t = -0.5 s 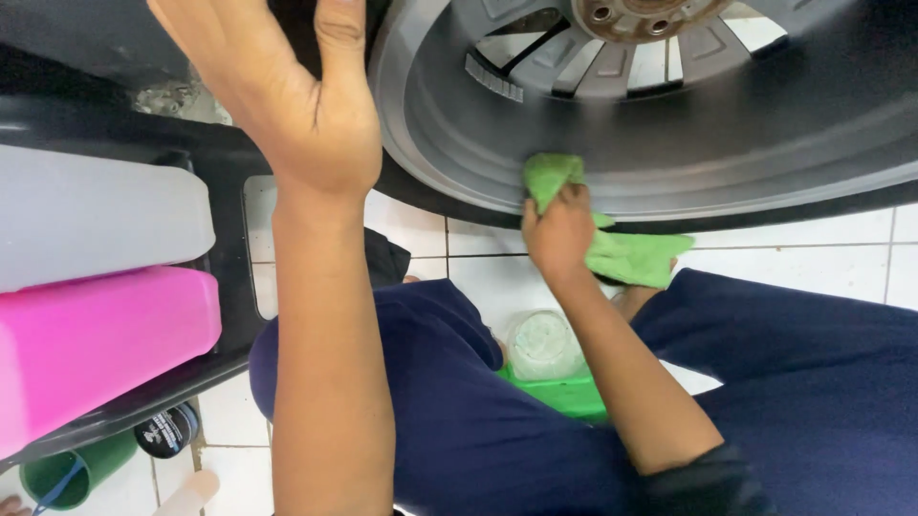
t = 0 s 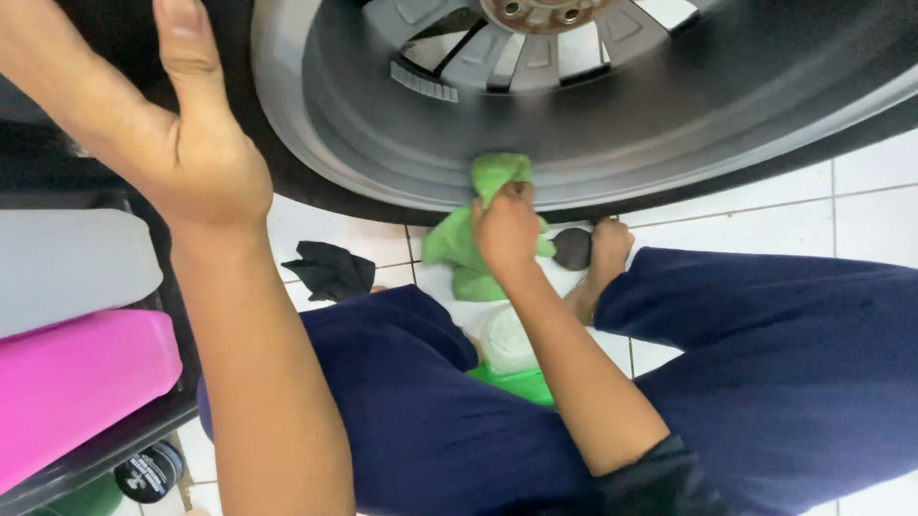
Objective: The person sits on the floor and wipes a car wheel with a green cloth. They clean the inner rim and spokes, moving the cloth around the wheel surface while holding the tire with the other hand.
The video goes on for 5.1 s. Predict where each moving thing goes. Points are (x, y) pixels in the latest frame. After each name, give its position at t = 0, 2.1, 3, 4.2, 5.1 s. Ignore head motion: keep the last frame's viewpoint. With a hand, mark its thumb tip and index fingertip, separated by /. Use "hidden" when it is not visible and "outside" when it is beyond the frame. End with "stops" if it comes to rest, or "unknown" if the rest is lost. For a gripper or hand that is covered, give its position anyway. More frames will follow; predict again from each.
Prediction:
green microfiber cloth: (476, 229) (751, 170) (834, 124) (718, 162) (741, 149)
left hand: (165, 14)/outside (147, 32)/outside (177, 30)/outside (170, 24)/outside (167, 23)/outside
right hand: (475, 205)/(503, 199) (768, 153)/(814, 132) (888, 76)/(905, 76) (776, 134)/(800, 133) (810, 103)/(843, 114)

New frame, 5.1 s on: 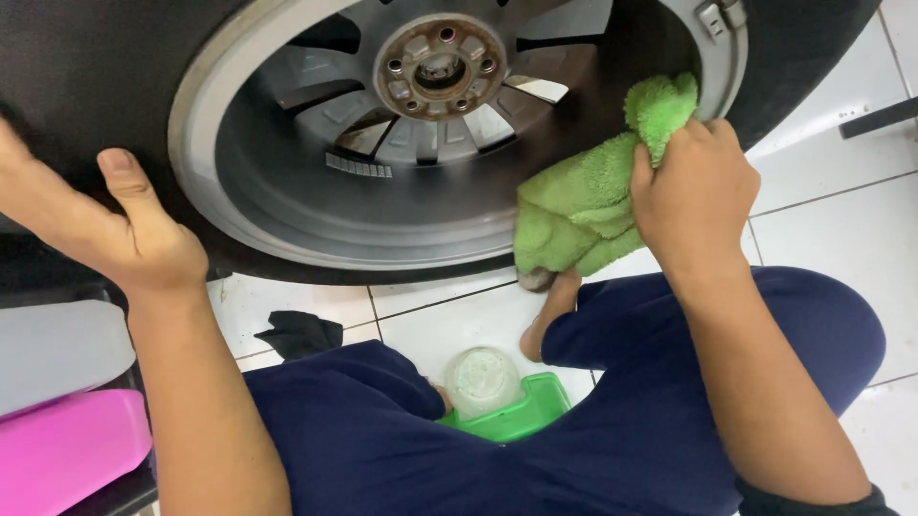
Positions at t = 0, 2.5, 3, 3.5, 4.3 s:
green microfiber cloth: (600, 189) (596, 215) (581, 222) (554, 234) (412, 259)
right hand: (638, 149)/(664, 155) (637, 204)/(628, 183) (603, 209)/(601, 194) (577, 217)/(576, 220) (399, 241)/(397, 228)

